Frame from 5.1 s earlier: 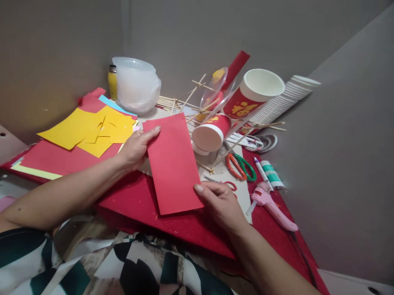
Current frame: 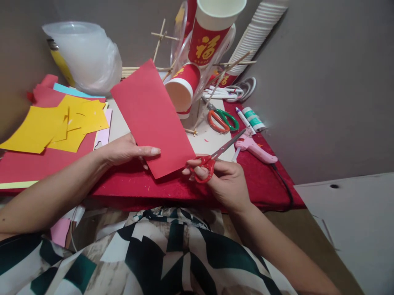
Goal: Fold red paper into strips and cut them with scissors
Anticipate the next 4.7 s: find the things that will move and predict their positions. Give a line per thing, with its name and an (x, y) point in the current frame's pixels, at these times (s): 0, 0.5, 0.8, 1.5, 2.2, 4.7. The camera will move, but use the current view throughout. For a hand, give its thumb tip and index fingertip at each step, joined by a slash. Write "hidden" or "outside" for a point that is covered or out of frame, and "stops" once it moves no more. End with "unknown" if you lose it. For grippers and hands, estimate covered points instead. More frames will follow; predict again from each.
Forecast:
folded red paper sheet: (154, 120) (141, 106) (156, 118) (142, 136) (157, 150) (186, 114)
small red-handled scissors: (212, 160) (250, 144) (267, 141) (308, 144) (306, 164) (277, 164)
left hand: (163, 153)/(161, 148) (161, 147)/(148, 160) (164, 160)/(146, 170) (144, 139)/(145, 149) (244, 179)/(215, 190) (128, 134)/(140, 137)
right hand: (191, 168)/(187, 164) (235, 149)/(223, 148) (274, 141)/(248, 141) (302, 146)/(274, 144) (291, 177)/(257, 168) (251, 170)/(237, 162)

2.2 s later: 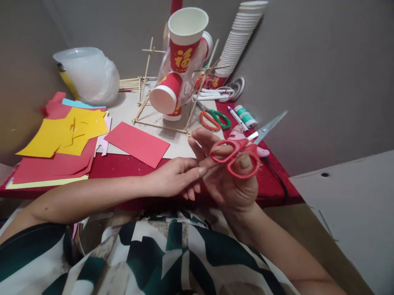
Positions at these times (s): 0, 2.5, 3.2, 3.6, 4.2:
folded red paper sheet: (137, 144) (156, 115) (161, 144) (161, 150) (146, 133)
small red-handled scissors: (246, 146) (239, 151) (214, 155) (209, 162) (216, 162)
left hand: (217, 167)/(200, 182) (120, 136)/(130, 138) (126, 138)/(130, 127) unknown
right hand: (237, 157)/(216, 153) (219, 158)/(211, 153) (200, 164)/(194, 163) (193, 170)/(188, 166) (201, 170)/(193, 167)

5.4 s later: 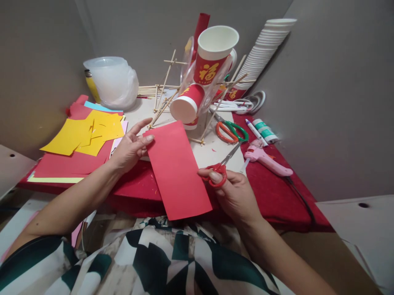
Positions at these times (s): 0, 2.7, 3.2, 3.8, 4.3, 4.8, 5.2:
folded red paper sheet: (177, 170) hidden (198, 141) (189, 167) (192, 166) (185, 167) (180, 155)
small red-handled scissors: (223, 166) (293, 164) (338, 168) (316, 159) (259, 160) (248, 162) (276, 176)
right hand: (206, 171)/(201, 171) (261, 167)/(250, 166) (275, 181)/(248, 168) (272, 162)/(263, 156) (233, 174)/(224, 167) (223, 175)/(215, 169) (249, 187)/(236, 181)

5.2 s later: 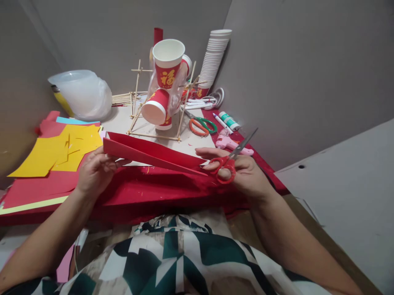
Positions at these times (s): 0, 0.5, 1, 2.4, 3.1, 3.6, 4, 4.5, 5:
folded red paper sheet: (155, 156) (156, 152) (156, 165) (147, 173) (152, 174) (152, 174) (156, 177) (164, 170) (170, 168)
small red-handled scissors: (231, 158) (217, 155) (196, 188) (220, 185) (192, 179) (198, 175) (204, 167) (218, 158) (233, 156)
left hand: (113, 156)/(114, 155) (112, 153)/(115, 142) (128, 157)/(127, 137) (146, 178)/(156, 179) (154, 175)/(162, 174) (151, 178)/(163, 178) (148, 187)/(159, 187) (128, 165)/(129, 155) (141, 158)/(138, 143)
right hand: (214, 172)/(205, 169) (199, 165)/(194, 169) (185, 193)/(180, 193) (195, 188)/(194, 193) (184, 182)/(184, 189) (180, 184)/(185, 189) (188, 175)/(190, 181) (205, 161)/(206, 161) (212, 165)/(214, 166)

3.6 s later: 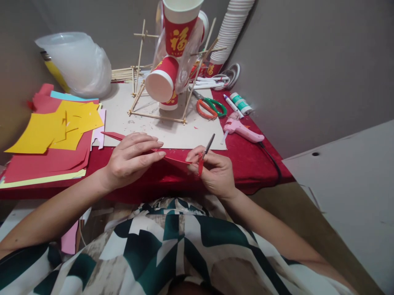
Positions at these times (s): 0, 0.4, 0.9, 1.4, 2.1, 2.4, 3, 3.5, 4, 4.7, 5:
folded red paper sheet: (154, 154) (158, 157) (167, 150) (173, 148) (201, 172) (209, 172) (181, 152) (175, 150) (169, 139) (155, 144) (146, 145)
small red-handled scissors: (204, 156) (212, 148) (229, 138) (249, 135) (287, 115) (325, 91) (268, 117) (247, 123) (256, 124) (247, 143) (227, 148)
left hand: (152, 158)/(166, 158) (150, 167)/(161, 167) (128, 143)/(129, 133) (142, 137)/(139, 122) (153, 146)/(157, 127) (160, 153)/(163, 140) (149, 140)/(150, 136) (148, 142)/(146, 142) (140, 135)/(138, 134) (122, 139)/(123, 135) (115, 138)/(112, 138)
right hand: (184, 165)/(189, 170) (193, 156)/(195, 162) (213, 140)/(213, 142) (223, 144)/(223, 146) (268, 134)/(240, 140) (311, 102)/(239, 119) (244, 122)/(241, 124) (229, 126)/(229, 131) (239, 127)/(234, 135) (232, 153)/(217, 154) (210, 154)/(212, 156)

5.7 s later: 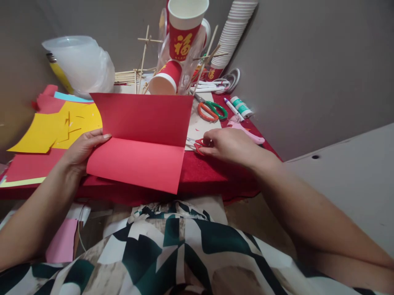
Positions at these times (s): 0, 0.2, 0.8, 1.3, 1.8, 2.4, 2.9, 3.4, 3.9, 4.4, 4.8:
folded red paper sheet: (143, 142) (143, 142) (135, 166) (138, 168) (148, 170) (165, 170) (162, 159) (161, 157) stops
small red-handled scissors: (198, 145) (197, 145) (196, 143) (209, 147) (186, 176) (223, 175) (218, 203) (212, 209) (210, 205) stops
left hand: (116, 138)/(109, 139) (115, 138)/(109, 138) (109, 139)/(107, 133) (116, 142)/(111, 139) (130, 124)/(135, 115) (168, 183)/(174, 157) (167, 177)/(174, 154) (176, 188)/(186, 172) (182, 190)/(183, 175) (180, 184)/(185, 176) (181, 185)/(185, 175)
right hand: (199, 149)/(206, 148) (198, 149)/(203, 147) (201, 145)/(205, 145) (204, 159)/(206, 163) (181, 193)/(183, 189) (208, 184)/(207, 182) (217, 216)/(217, 222) (222, 214)/(211, 232) (224, 212)/(211, 229) (220, 211)/(206, 228) (220, 208)/(207, 227)

